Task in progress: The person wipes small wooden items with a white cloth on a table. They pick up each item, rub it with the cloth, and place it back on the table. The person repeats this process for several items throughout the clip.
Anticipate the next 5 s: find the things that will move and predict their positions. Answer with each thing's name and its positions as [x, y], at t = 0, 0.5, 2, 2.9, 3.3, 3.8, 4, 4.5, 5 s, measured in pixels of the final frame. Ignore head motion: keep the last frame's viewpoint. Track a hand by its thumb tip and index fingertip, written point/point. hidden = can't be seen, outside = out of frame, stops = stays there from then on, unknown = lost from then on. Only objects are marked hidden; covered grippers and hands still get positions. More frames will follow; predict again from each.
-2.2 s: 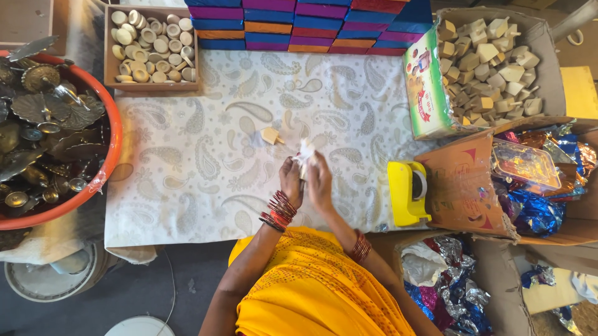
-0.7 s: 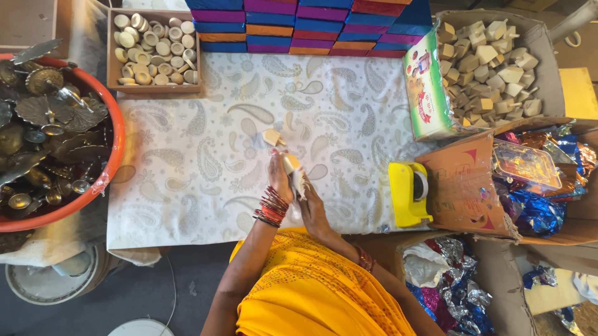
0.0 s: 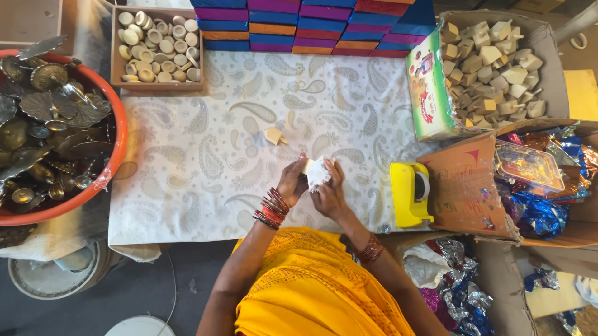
white cloth: [318, 174] [318, 187] [326, 201] [301, 168] [310, 157] [309, 155] [304, 164] stops
wooden spinning top: [307, 167] hidden [322, 175] [314, 176] [310, 176] [308, 176] hidden hidden hidden
left hand: [298, 158]/[307, 160] [312, 168]/[318, 180] [328, 180]/[312, 163] [291, 157]/[305, 154] [306, 176]/[308, 163] [300, 171]/[298, 160] [303, 173]/[298, 162] [293, 163]/[302, 160] [287, 164]/[296, 161]
right hand: [313, 182]/[319, 173] [316, 197]/[318, 191] [333, 170]/[327, 169] [304, 182]/[305, 170] [317, 167]/[316, 157] [316, 164]/[312, 155] [311, 173]/[306, 164] [309, 172]/[305, 166] [304, 177]/[301, 169]

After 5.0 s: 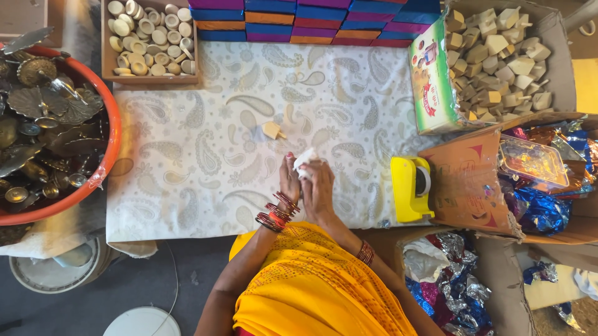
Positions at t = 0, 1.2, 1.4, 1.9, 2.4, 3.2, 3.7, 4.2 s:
white cloth: [306, 162] [310, 164] [308, 158] [314, 149] [316, 148] [303, 167] [299, 176] [299, 169]
wooden spinning top: hidden hidden hidden [310, 170] [311, 166] [298, 155] [294, 156] [301, 156]
left hand: [290, 159]/[299, 155] [295, 158]/[304, 158] [299, 161]/[307, 157] [297, 154]/[310, 161] [306, 158]/[306, 159] [287, 151]/[297, 145] [290, 151]/[293, 146] [292, 154]/[300, 152]
right hand: [306, 174]/[304, 165] [318, 160]/[313, 154] [317, 161]/[311, 154] [324, 154]/[318, 144] [321, 153]/[320, 142] [309, 174]/[305, 161] [306, 181]/[304, 167] [306, 174]/[306, 162]

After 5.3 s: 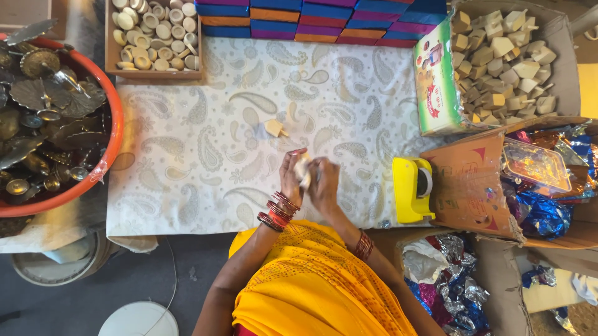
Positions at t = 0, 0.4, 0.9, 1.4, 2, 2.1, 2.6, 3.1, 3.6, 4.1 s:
white cloth: [304, 169] [293, 173] [295, 169] [306, 161] [307, 171] [304, 175] [311, 162] [314, 154] [311, 149] [314, 145]
wooden spinning top: [300, 168] [298, 164] hidden hidden hidden [300, 174] [304, 169] [308, 168] [311, 170] [313, 170]
right hand: [309, 164]/[312, 164] [301, 174]/[306, 171] [301, 178]/[304, 165] [305, 167]/[308, 151] [308, 171]/[309, 159] [303, 178]/[306, 164] [314, 163]/[308, 155] [317, 159]/[313, 151] [319, 151]/[314, 147] [324, 147]/[317, 143]

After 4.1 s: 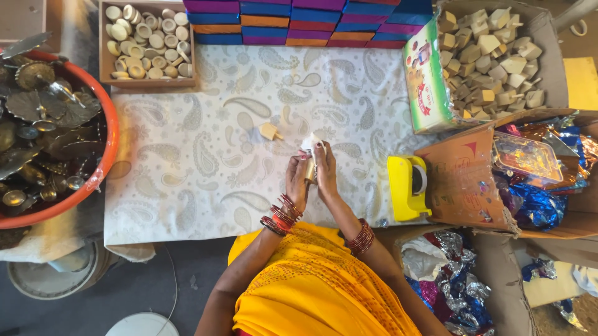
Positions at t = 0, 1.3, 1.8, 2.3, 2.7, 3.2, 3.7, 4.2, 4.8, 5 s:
white cloth: [311, 145] [296, 166] [298, 165] [299, 167] [308, 148] [307, 145] [316, 144] [310, 149] [313, 152] [291, 167]
wooden spinning top: [310, 170] hidden hidden [301, 160] [306, 167] [308, 169] [314, 169] [311, 172] stops
left hand: [303, 160]/[306, 159] [292, 159]/[297, 154] [292, 159]/[298, 155] [295, 160]/[300, 156] [300, 160]/[304, 157] [300, 157]/[305, 157] [314, 162]/[312, 159] [299, 163]/[304, 161] [298, 162]/[305, 157] [286, 164]/[301, 159]
right hand: [320, 147]/[314, 143] [304, 177]/[297, 162] [304, 175]/[298, 161] [305, 176]/[300, 162] [318, 157]/[311, 146] [320, 152]/[321, 145] [326, 152]/[319, 147] [319, 152]/[312, 146] [321, 153]/[315, 145] [302, 177]/[295, 165]

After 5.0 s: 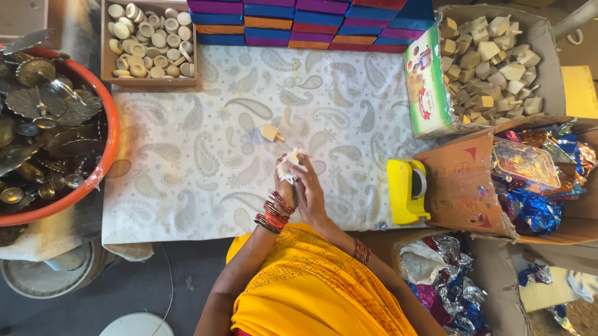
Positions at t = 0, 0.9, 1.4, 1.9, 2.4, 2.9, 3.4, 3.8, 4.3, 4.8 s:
white cloth: [289, 166] [304, 155] [299, 160] [299, 158] [308, 150] [305, 150] [304, 159] [293, 168] stops
left hand: [282, 163]/[298, 158] [289, 162]/[294, 157] [291, 168]/[292, 159] [292, 168]/[294, 157] [304, 169]/[304, 158] [303, 168]/[299, 157] [297, 160]/[300, 156] [285, 164]/[289, 158] [284, 159]/[292, 156] [294, 158]/[292, 156]
right hand: [299, 176]/[292, 164] [311, 159]/[305, 147] [308, 157]/[302, 147] [308, 156]/[303, 150] [320, 155]/[312, 146] [316, 153]/[311, 142] [314, 156]/[308, 149] [300, 171]/[298, 157] [302, 174]/[300, 158] [304, 176]/[304, 158]

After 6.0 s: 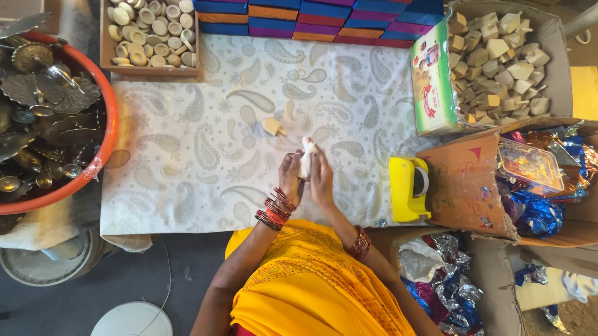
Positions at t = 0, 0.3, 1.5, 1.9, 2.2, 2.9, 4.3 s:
white cloth: [306, 156] [293, 166] [295, 171] [305, 165] [309, 146] [310, 148] [293, 172]
right hand: [314, 157]/[310, 145] [301, 173]/[299, 155] [299, 177]/[299, 159] [309, 169]/[311, 153] [318, 153]/[312, 143] [317, 154]/[312, 143] [301, 173]/[299, 158]

